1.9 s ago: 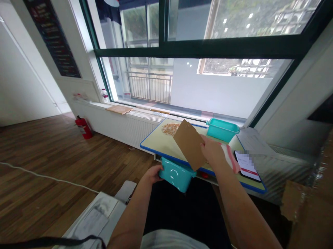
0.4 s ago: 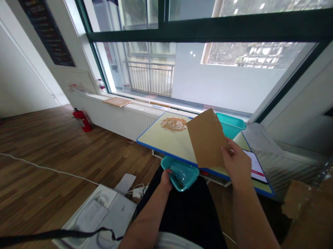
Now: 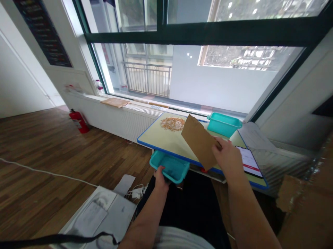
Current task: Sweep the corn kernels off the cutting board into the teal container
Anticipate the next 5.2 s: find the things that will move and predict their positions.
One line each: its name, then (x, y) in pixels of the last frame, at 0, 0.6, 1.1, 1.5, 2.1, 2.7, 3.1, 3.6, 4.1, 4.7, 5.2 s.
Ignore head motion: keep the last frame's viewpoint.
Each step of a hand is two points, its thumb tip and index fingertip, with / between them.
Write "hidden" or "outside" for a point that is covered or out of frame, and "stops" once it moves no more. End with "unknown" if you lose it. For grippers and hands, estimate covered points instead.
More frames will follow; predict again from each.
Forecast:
teal plastic container: (170, 167) (169, 167) (171, 166) (170, 166) (173, 166) (173, 167) (174, 168) (174, 168) (175, 167) (175, 168) (178, 171)
brown cardboard piece: (200, 142) (199, 141) (199, 140) (194, 141) (189, 145) (191, 138) (180, 138) (181, 138) (185, 141) (190, 138) (205, 140)
left hand: (164, 166)/(162, 165) (164, 165)/(158, 167) (166, 165)/(165, 166) (166, 165)/(166, 166) (169, 165)/(167, 166) (168, 165)/(167, 167) (169, 166)/(167, 167) (168, 167)/(166, 169) (168, 167)/(168, 168) (170, 167)/(169, 169) (173, 168)/(171, 169)
right hand: (215, 144)/(214, 137) (204, 153)/(204, 152) (203, 155)/(204, 157) (201, 156)/(201, 157) (200, 159)/(198, 157) (200, 152)/(199, 150) (193, 145)/(192, 141) (195, 145)/(194, 143) (197, 144)/(198, 143) (201, 143)/(201, 140) (210, 159)/(209, 161)

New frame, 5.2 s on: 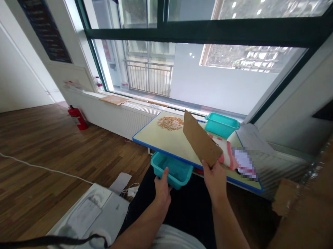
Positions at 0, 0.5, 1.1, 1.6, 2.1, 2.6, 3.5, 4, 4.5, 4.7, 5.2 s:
brown cardboard piece: (201, 140) (190, 151) (190, 154) (199, 163) (205, 170) (211, 177) (213, 175) (208, 175) (188, 125) (183, 112) (171, 119)
pile of corn kernels: (171, 123) (171, 123) (171, 123) (171, 123) (171, 123) (171, 123) (171, 123) (171, 123) (171, 123) (171, 123) (165, 125)
right hand: (205, 160)/(205, 162) (193, 173)/(193, 178) (197, 177)/(196, 179) (205, 186)/(205, 189) (213, 195)/(212, 196) (220, 203)/(219, 201) (215, 197)/(214, 193) (215, 193)/(213, 187) unknown

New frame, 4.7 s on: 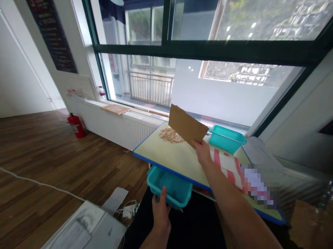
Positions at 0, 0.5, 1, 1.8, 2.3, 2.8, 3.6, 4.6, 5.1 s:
teal plastic container: (170, 187) (170, 188) (172, 189) (170, 187) (167, 185) (167, 185) (164, 183) (151, 177) (150, 177)
brown cardboard piece: (187, 125) (173, 132) (175, 132) (174, 133) (176, 134) (176, 136) (182, 130) (156, 131) (157, 133)
pile of corn kernels: (172, 136) (167, 138) stops
left hand: (164, 187)/(162, 187) (163, 188)/(161, 188) (164, 187)/(163, 187) (162, 186)/(161, 187) (160, 184)/(159, 184) (159, 184)/(159, 184) (157, 183)/(157, 184) (143, 175)/(142, 176) (142, 176)/(142, 177)
right hand: (192, 140)/(192, 139) (182, 143)/(182, 144) (183, 143)/(183, 142) (183, 144)/(183, 144) (185, 146)/(185, 146) (186, 147)/(185, 147) (188, 144)/(188, 143) (169, 137)/(168, 137) (170, 139)/(169, 137)

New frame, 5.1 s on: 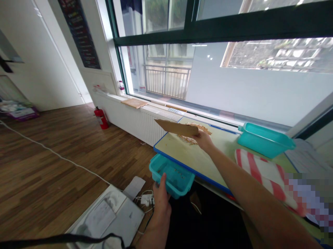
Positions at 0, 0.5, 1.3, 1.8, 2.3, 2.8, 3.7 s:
teal plastic container: (172, 176) (162, 172) (160, 168) (158, 166) (158, 165) (159, 166) (155, 158)
brown cardboard piece: (178, 129) (176, 132) (176, 136) (177, 143) (187, 135) (181, 140) (176, 144)
pile of corn kernels: (191, 137) (194, 130) stops
left hand: (164, 173)/(163, 174) (156, 170)/(157, 172) unknown
right hand: (193, 137)/(191, 134) (192, 138)/(190, 137) (192, 144)/(190, 143) (194, 148)/(193, 148) (196, 151)/(197, 153) (190, 156)/(190, 158) (185, 162)/(185, 164)

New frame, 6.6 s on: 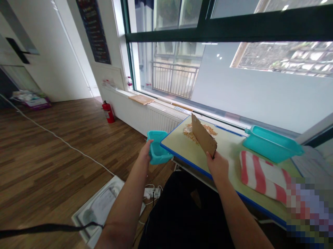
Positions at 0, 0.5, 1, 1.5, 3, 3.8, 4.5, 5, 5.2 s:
teal plastic container: (159, 148) (160, 152) (160, 153) (160, 154) (161, 150) (161, 151) (161, 151) (161, 154) (162, 155)
brown cardboard piece: (203, 136) (204, 137) (202, 140) (199, 140) (187, 129) (187, 132) (187, 135) stops
left hand: (154, 140)/(156, 142) (153, 145)/(156, 147) (152, 147)/(156, 149) (152, 147)/(153, 151) (154, 142)/(157, 144) unknown
right hand: (209, 153)/(210, 154) (209, 154)/(211, 156) (207, 158)/(209, 160) (203, 160)/(205, 160) (199, 140)/(198, 141) (199, 142)/(197, 141) (198, 144)/(197, 144) stops

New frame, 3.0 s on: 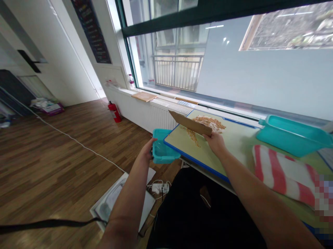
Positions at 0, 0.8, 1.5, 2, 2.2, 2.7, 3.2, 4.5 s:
teal plastic container: (164, 147) (164, 148) (164, 149) (165, 151) (166, 153) (166, 152) (166, 153) (168, 156)
brown cardboard piece: (191, 124) (192, 127) (191, 130) (191, 131) (190, 131) (190, 132) (191, 134) (191, 136)

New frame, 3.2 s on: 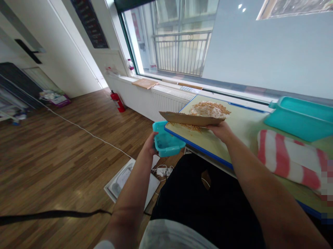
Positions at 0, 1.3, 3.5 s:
brown cardboard piece: (192, 120) (192, 122) (219, 132)
right hand: (206, 127)/(206, 123) (205, 127)/(206, 122) (221, 155)/(222, 157)

